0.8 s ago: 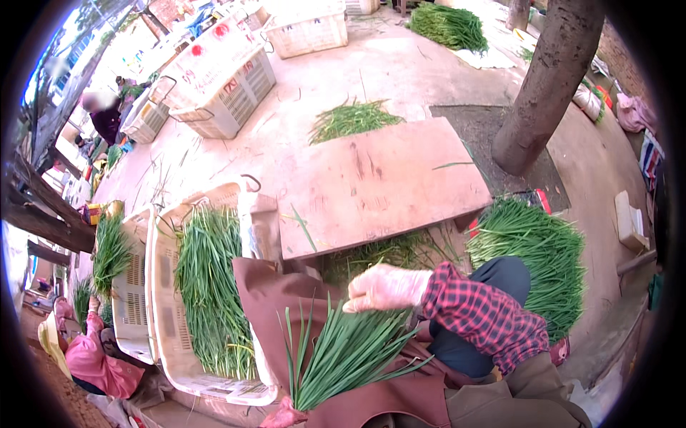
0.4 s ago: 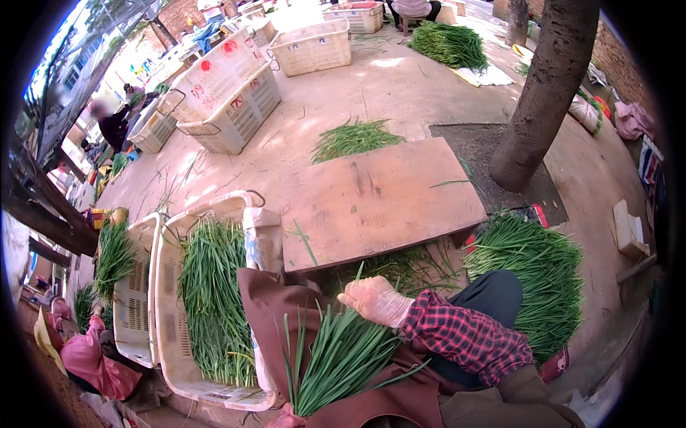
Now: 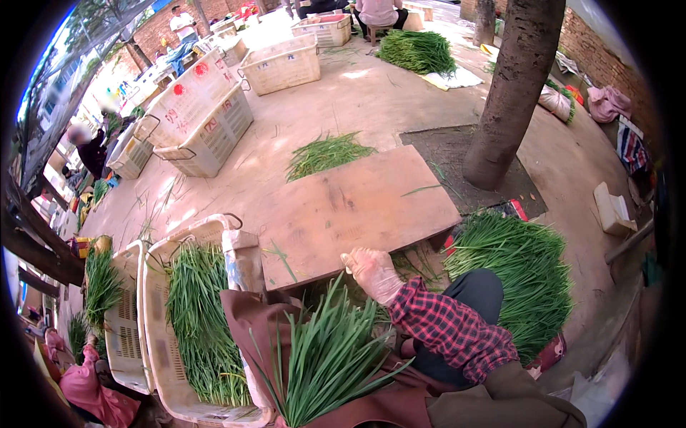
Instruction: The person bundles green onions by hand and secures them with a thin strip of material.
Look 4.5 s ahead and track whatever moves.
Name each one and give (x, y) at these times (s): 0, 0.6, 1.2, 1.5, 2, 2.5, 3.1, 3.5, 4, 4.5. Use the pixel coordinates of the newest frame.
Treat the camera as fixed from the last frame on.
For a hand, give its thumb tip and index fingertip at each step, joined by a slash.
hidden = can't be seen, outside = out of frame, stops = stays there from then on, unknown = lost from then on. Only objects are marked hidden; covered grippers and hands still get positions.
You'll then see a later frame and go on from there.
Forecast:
bunch of green onions: (325, 362) (307, 364) (305, 368) (303, 369) (303, 369) (300, 371) stops
left hand: outside/(288, 422) outside/(303, 419) outside/(306, 425) outside/(305, 426) outside outside stops
right hand: (343, 263)/(352, 264) (369, 258)/(367, 259) (331, 348)/(335, 328) (311, 336)/(320, 339) (337, 348)/(340, 326) (322, 311)/(330, 313) (321, 357)/(332, 338) (337, 304)/(341, 309) (311, 329)/(322, 335) (345, 312)/(348, 304)

